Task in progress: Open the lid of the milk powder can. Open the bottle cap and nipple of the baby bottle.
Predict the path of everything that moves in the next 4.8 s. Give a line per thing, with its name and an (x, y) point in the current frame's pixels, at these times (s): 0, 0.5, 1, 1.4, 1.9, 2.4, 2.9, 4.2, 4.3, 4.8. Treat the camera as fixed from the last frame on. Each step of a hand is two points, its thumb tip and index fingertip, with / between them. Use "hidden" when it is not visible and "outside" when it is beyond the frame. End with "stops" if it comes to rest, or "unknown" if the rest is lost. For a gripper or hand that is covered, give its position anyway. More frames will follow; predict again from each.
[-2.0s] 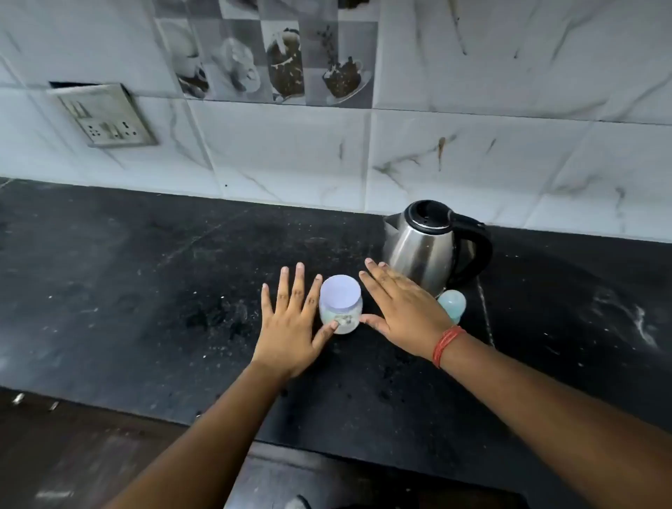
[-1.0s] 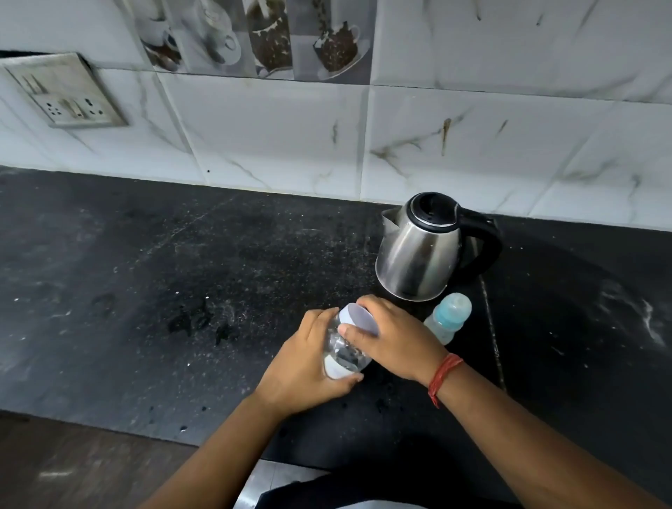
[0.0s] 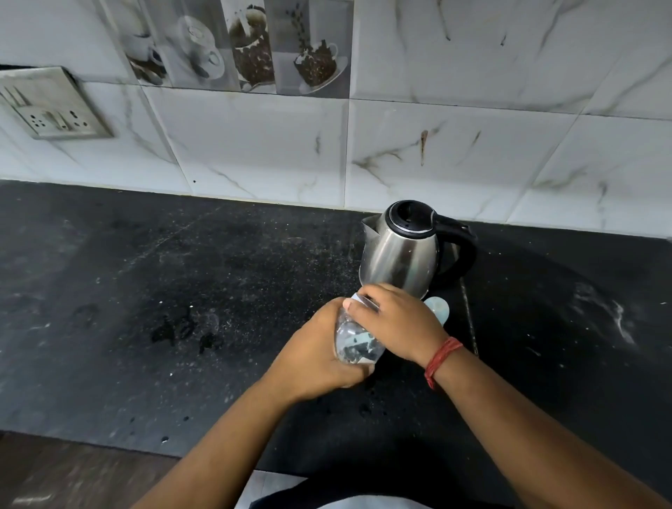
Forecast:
clear milk powder jar: (357, 338) (343, 338) (334, 329) (335, 329) (335, 330) (336, 327) (309, 311) (291, 321) stops
lavender jar lid: (365, 303) (358, 295) (345, 290) (344, 290) (345, 294) (348, 289) (358, 286) (337, 334) (357, 328) (357, 328)
mint green measuring scoop: (357, 340) (355, 333) (339, 326) (335, 327) (337, 328) (339, 324) (319, 302) (290, 315) stops
left hand: (369, 370)/(363, 313) (350, 355)/(348, 296) (344, 351)/(335, 288) (344, 351)/(335, 287) (344, 354)/(336, 290) (345, 353)/(335, 288) (328, 338)/(301, 279) (310, 316)/(281, 266) (326, 312)/(300, 260) (399, 327)/(379, 271)
right hand: (347, 300)/(363, 310) (346, 311)/(328, 278) (339, 291)/(342, 268) (339, 295)/(343, 265) (351, 305)/(341, 262) (335, 297)/(340, 265) (352, 288)/(355, 257) (345, 334)/(360, 307) (351, 323)/(368, 296) (420, 325)/(436, 296)

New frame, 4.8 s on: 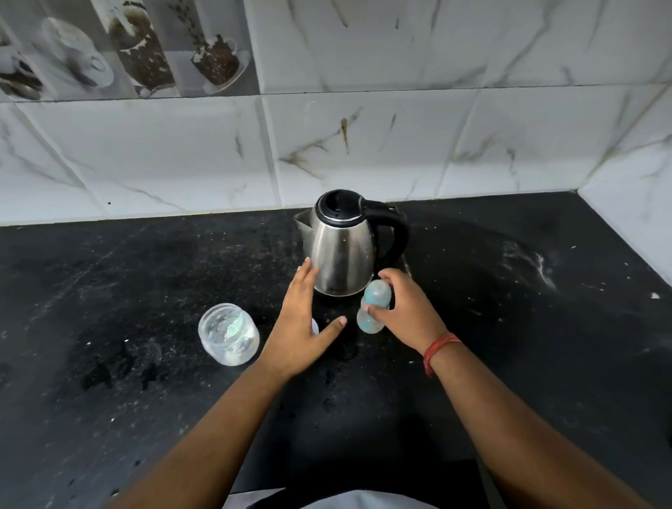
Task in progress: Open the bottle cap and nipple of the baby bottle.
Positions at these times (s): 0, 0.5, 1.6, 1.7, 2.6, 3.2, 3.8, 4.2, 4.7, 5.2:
clear baby bottle: (369, 320) (363, 329) (327, 337) (324, 337) (315, 334) (330, 330) (343, 323) (337, 318) (335, 328) (325, 319)
clear bottle cap: (379, 292) (374, 293) (356, 305) (359, 301) (414, 317) (422, 318) (422, 318) (422, 318) (422, 318) hidden
bottle nipple with blue ring: (374, 302) (369, 305) (343, 319) (337, 315) (320, 308) (342, 299) (352, 282) (346, 273) (344, 279) (334, 274)
left hand: (345, 316)/(316, 265) (359, 328)/(333, 277) (347, 348)/(332, 319) (346, 347)/(333, 319) (333, 337)/(316, 308) (344, 332)/(335, 310) (355, 332)/(363, 313) (358, 319)/(356, 297) (358, 332)/(361, 305) (349, 319)/(347, 296)
right hand: (366, 309)/(378, 278) (368, 314)/(373, 293) (336, 298)/(344, 309) (344, 290)/(346, 299) (403, 324)/(416, 296) (316, 303)/(321, 299) (324, 297)/(326, 291) (325, 282)/(316, 274) (319, 295)/(316, 288) (328, 280)/(324, 261)

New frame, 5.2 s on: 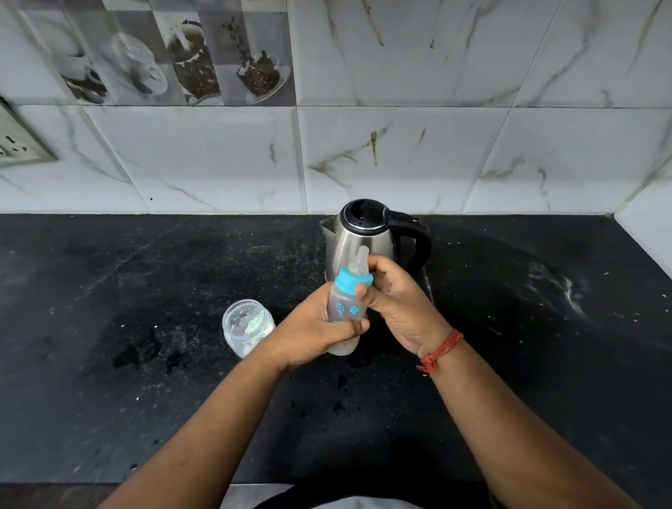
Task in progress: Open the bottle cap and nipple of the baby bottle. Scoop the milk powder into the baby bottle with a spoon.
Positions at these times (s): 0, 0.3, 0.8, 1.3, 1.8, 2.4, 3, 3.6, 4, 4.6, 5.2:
clear baby bottle: (344, 316) (343, 326) (340, 318) (339, 322) (341, 330) (345, 303) (366, 320) (364, 326) (350, 326) stops
bottle nipple with blue ring: (355, 277) (357, 286) (351, 279) (351, 284) (352, 289) (402, 300) (395, 332) (395, 332) (398, 332) stops
left hand: (366, 323)/(365, 301) (363, 337)/(366, 312) (362, 326)/(358, 307) (363, 329)/(358, 307) (363, 339)/(359, 316) (360, 303)/(347, 285) (371, 335)/(366, 314) (362, 339)/(344, 301) (306, 304)/(294, 277) (259, 344)/(220, 301) (271, 347)/(251, 308)
right hand: (349, 282)/(346, 265) (354, 290)/(341, 273) (349, 285)/(350, 256) (351, 294)/(348, 260) (353, 305)/(354, 262) (400, 317)/(402, 288) (402, 344)/(401, 323) (398, 333)/(398, 303) (353, 313)/(346, 287) (278, 338)/(256, 313) (283, 342)/(256, 334)

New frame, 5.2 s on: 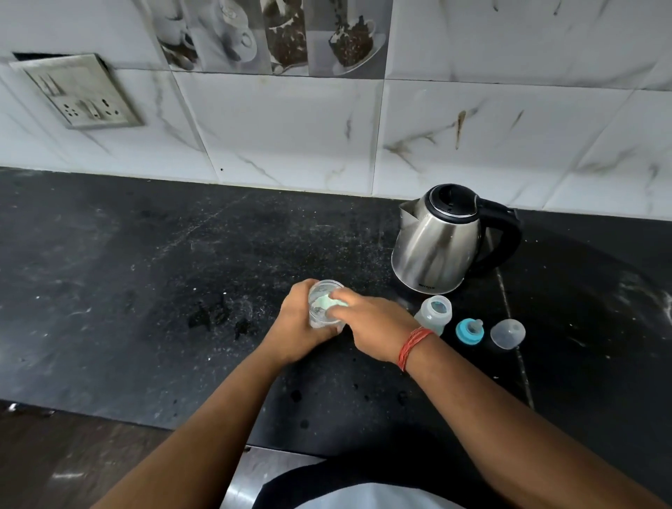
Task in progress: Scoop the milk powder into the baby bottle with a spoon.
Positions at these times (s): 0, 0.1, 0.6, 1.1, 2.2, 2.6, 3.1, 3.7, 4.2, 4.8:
clear milk powder jar: (326, 305) (332, 307) (356, 298) (366, 299) (383, 312) (382, 313) (381, 307) (377, 302) (374, 300) (332, 298)
mint green measuring scoop: (329, 302) (332, 305) (353, 294) (365, 295) (383, 302) (383, 306) (384, 308) (382, 297) (382, 295) (400, 283)
left hand: (342, 328)/(324, 287) (345, 331)/(328, 286) (365, 321)/(352, 273) (376, 322)/(364, 273) (403, 338)/(385, 279) (402, 340)/(384, 282) (392, 333)/(377, 280) (391, 330)/(369, 277) (389, 326)/(368, 274) (348, 317)/(323, 280)
right hand: (356, 325)/(328, 313) (358, 331)/(333, 317) (370, 320)/(360, 311) (388, 321)/(380, 309) (415, 343)/(410, 330) (397, 322)/(388, 318) (419, 304)/(411, 305) (418, 301)/(412, 300) (414, 298)/(409, 297) (432, 290)/(427, 288)

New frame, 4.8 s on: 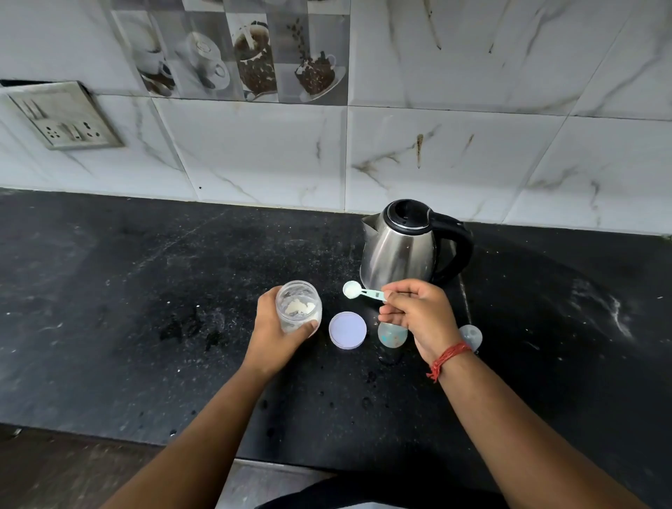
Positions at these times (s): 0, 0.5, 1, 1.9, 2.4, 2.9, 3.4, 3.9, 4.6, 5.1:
clear baby bottle: (393, 332) (393, 332) (393, 332) (400, 319) (388, 311) (378, 312) (383, 314) (393, 325) stops
mint green measuring scoop: (360, 291) (375, 289) (407, 288) (421, 300) (406, 296) (392, 298) (400, 297) (438, 302) (419, 292) (333, 284)
left hand: (313, 325)/(289, 290) (307, 322)/(271, 290) (362, 308)/(344, 268) (395, 331)/(391, 306) (397, 324)/(382, 292) (388, 321)/(375, 289) (390, 324)/(378, 293) (396, 337)/(394, 311) (378, 318)/(367, 287) (304, 306)/(284, 268)
right hand: (388, 296)/(383, 295) (403, 297)/(397, 294) (435, 298)/(429, 293) (448, 308)/(443, 305) (434, 299)/(427, 297) (419, 306)/(414, 306) (429, 308)/(422, 308) (464, 320)/(463, 316) (442, 307)/(442, 303) (357, 292)/(354, 289)

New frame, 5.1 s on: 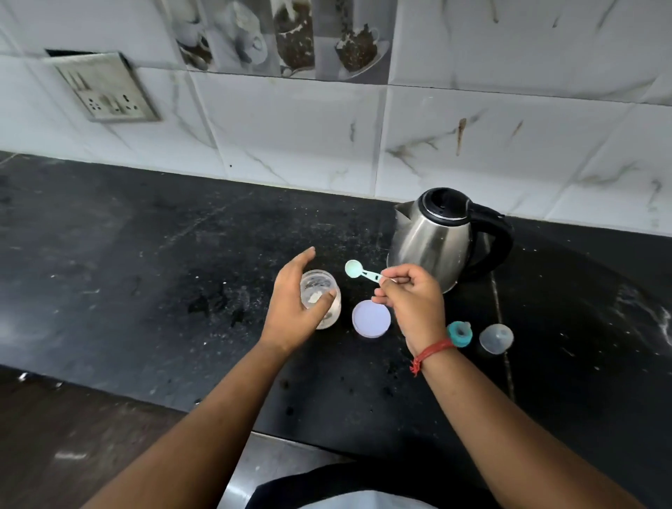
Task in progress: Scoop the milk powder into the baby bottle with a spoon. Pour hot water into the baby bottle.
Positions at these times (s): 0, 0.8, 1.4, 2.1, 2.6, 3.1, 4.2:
clear baby bottle: (417, 320) (417, 320) (417, 320) (425, 316) (423, 315) (404, 281) (377, 266)
mint green measuring scoop: (362, 272) (317, 297) (321, 295) (326, 293) (326, 293) hidden hidden
steel electric kettle with black handle: (433, 239) (433, 239) (433, 239) (433, 239) (434, 241) (440, 243) (487, 281)
left hand: (332, 291)/(313, 251) (322, 308)/(301, 262) (363, 283)/(354, 242) (429, 322)/(424, 286) (425, 329)/(426, 300) (409, 292)/(407, 265) (389, 275)/(382, 242)
right hand: (386, 282)/(383, 279) (328, 284)/(320, 281) (392, 257)/(386, 248) (502, 263)/(517, 251) (479, 248)/(483, 242) (483, 256)/(490, 239) (554, 262)/(566, 249)

